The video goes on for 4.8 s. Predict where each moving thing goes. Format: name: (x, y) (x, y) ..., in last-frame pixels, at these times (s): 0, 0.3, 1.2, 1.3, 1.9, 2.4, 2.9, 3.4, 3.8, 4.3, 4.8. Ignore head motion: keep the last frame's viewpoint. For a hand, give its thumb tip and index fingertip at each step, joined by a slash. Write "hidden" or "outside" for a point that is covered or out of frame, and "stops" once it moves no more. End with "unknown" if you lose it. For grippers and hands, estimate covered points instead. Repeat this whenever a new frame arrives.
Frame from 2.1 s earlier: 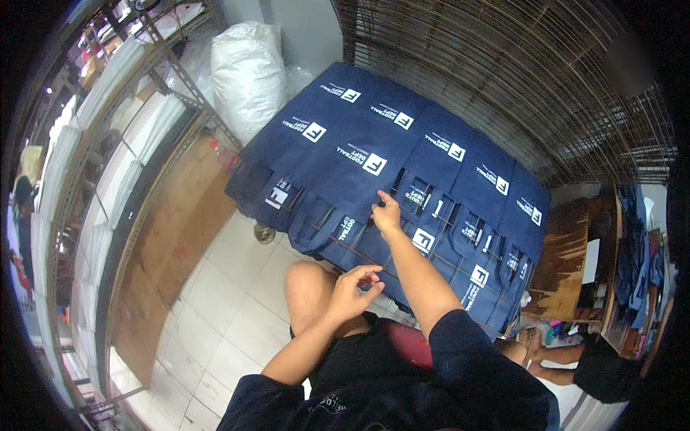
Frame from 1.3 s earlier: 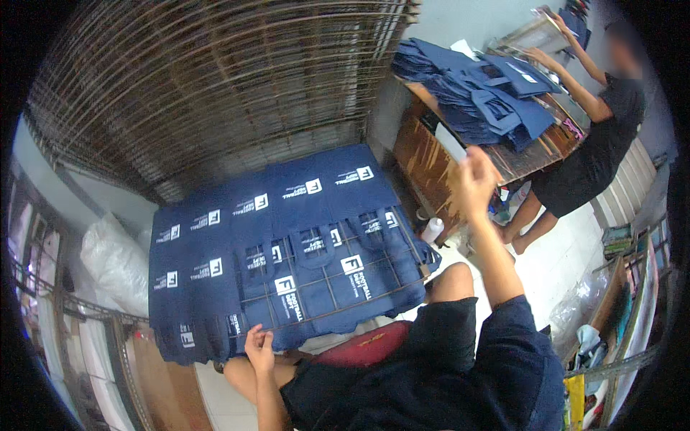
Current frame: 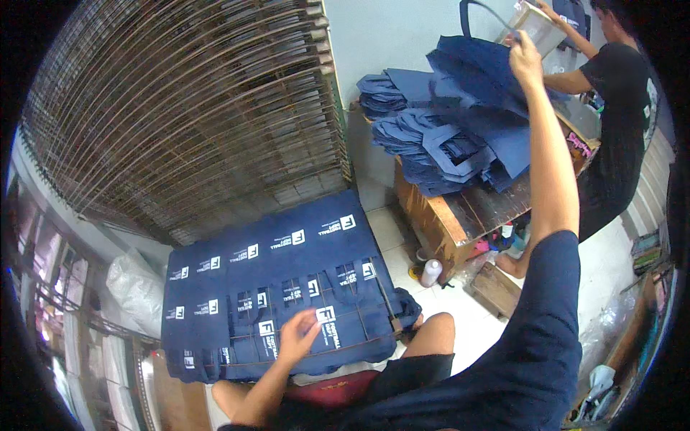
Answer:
navy tote bag with white logo: (483, 73) (500, 160) (361, 302) (295, 272) (240, 307) (250, 301) (252, 301) (250, 300) (252, 301) (246, 302) (246, 302)
left hand: (321, 325)/(315, 311) (340, 199)/(381, 203) (360, 283)/(363, 249) (286, 283)/(277, 247) (219, 328)/(210, 313) (236, 331)/(232, 328) (232, 335)/(229, 331) (232, 335)/(229, 331) (232, 335)/(228, 331) (235, 343)/(225, 334) (317, 390)/(312, 379)
right hand: (516, 43)/(514, 33) (578, 121)/(563, 107) (510, 368)/(511, 318) (428, 346)/(395, 345) (289, 320)/(290, 297) (292, 312)/(297, 295) (293, 312)/(297, 298) (290, 314)/(295, 302) (290, 314)/(294, 302) (343, 300)/(348, 288) (514, 144)/(519, 138)

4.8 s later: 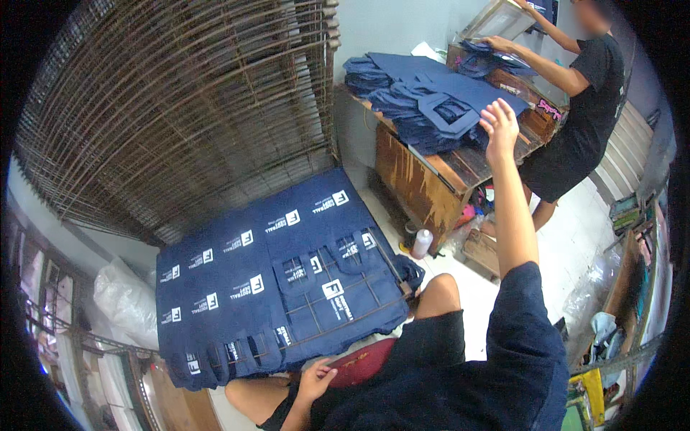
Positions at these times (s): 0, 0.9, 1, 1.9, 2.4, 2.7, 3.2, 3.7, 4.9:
navy tote bag with white logo: hidden (467, 77) (467, 76) (481, 177) (349, 236) (305, 257) (303, 267) (303, 266) (296, 270)
left hand: (336, 371)/(328, 360) (339, 372)/(328, 366) (341, 372)/(329, 366) (430, 185)/(433, 176) (324, 304)/(309, 288) (291, 308)/(277, 298) (286, 317)/(278, 309) (285, 317)/(279, 310) (280, 326)/(265, 318)
right hand: (495, 104)/(497, 101) (473, 97)/(476, 93) (476, 93)/(477, 90) (524, 235)/(529, 221) (404, 280)/(410, 253) (356, 274)/(353, 256) (350, 278)/(348, 263) (349, 279)/(348, 265) (361, 240)/(362, 228)

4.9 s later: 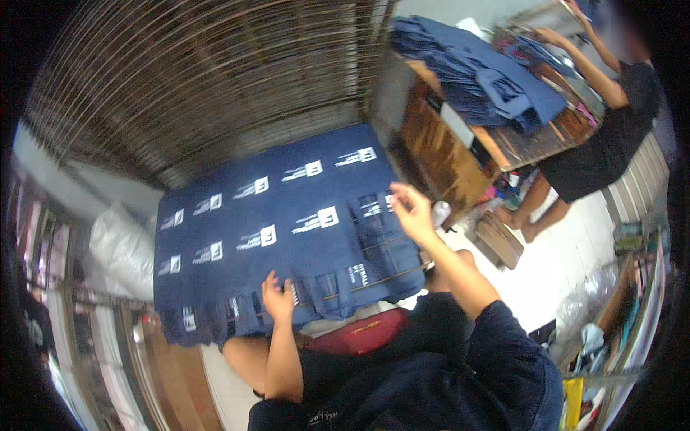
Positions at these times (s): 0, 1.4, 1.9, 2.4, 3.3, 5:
navy tote bag with white logo: hidden (561, 112) (401, 200) (377, 205) stops
left hand: (289, 282)/(274, 272) (414, 314)/(408, 299) (397, 285)/(403, 272) (360, 243)/(346, 232) (355, 252)/(347, 244) (387, 341)/(380, 336)
right hand: (395, 200)/(396, 187) (583, 72)/(571, 35) (445, 174)/(409, 139) (423, 213)/(418, 202) (417, 220)/(415, 212) (506, 162)/(510, 150)

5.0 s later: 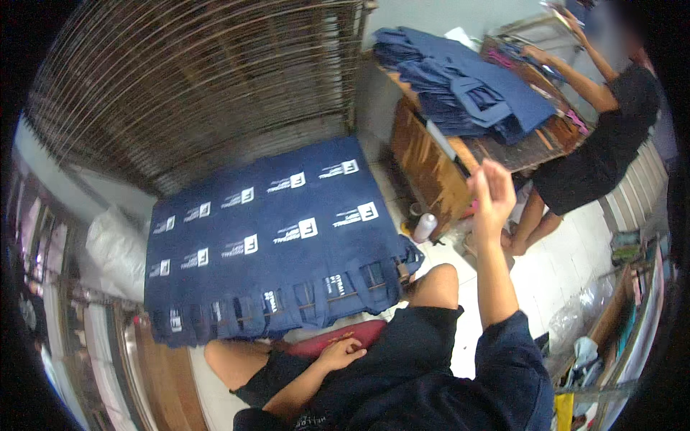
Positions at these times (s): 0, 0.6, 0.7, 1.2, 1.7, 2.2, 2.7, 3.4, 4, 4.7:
navy tote bag with white logo: hidden (494, 83) (493, 87) (467, 152) (273, 262) (178, 262) (160, 300) (183, 304) stops
left hand: (364, 352)/(358, 347) (360, 353)/(355, 346) (360, 354)/(355, 347) (419, 241)/(407, 205) (245, 272)/(238, 264) (146, 261)/(145, 254) (145, 332)/(144, 329) (176, 334)/(166, 339) stops
right hand: (478, 174)/(484, 162) (536, 91)/(515, 90) (527, 87)/(512, 86) (433, 163)/(461, 150) (393, 279)/(364, 285) (269, 304)/(260, 276) (200, 326)/(193, 302) (220, 326)/(216, 309) (282, 308)/(279, 294) (283, 307)/(280, 294)

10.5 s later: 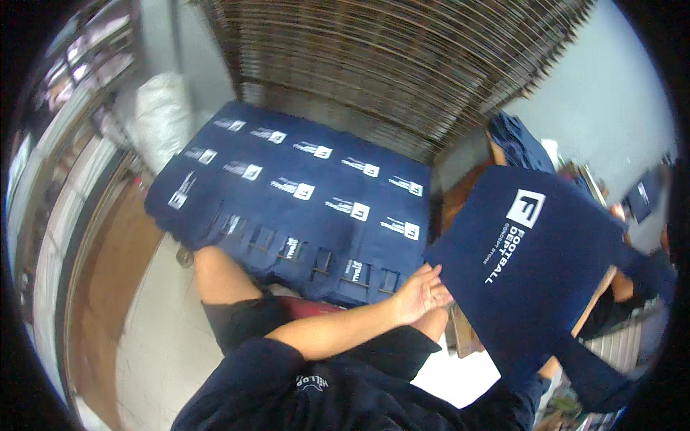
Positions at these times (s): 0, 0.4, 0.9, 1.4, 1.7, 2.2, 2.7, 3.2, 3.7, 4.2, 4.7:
navy tote bag with white logo: (523, 259) (380, 182) (269, 135) (229, 127) (233, 189) (243, 216) (244, 215) (244, 217) (229, 214) stops
left hand: (437, 264)/(446, 267) (333, 161)/(333, 141) (260, 118)/(244, 94) (177, 102)/(173, 84) (188, 195)/(180, 189) (202, 229)/(182, 222) (202, 230)/(178, 223) (200, 232)/(179, 224) (175, 233)/(173, 234) (189, 248)/(172, 236) (203, 251)/(190, 241)
right hand: (592, 297)/(584, 256) (482, 288)/(447, 267) (317, 233)/(301, 242) (328, 212)/(325, 205) (325, 217)/(333, 208) (325, 234)/(329, 231) (324, 233)/(327, 230) (323, 236)/(328, 229) (320, 234)/(329, 227) (545, 212)/(558, 206) (536, 182)/(538, 181)

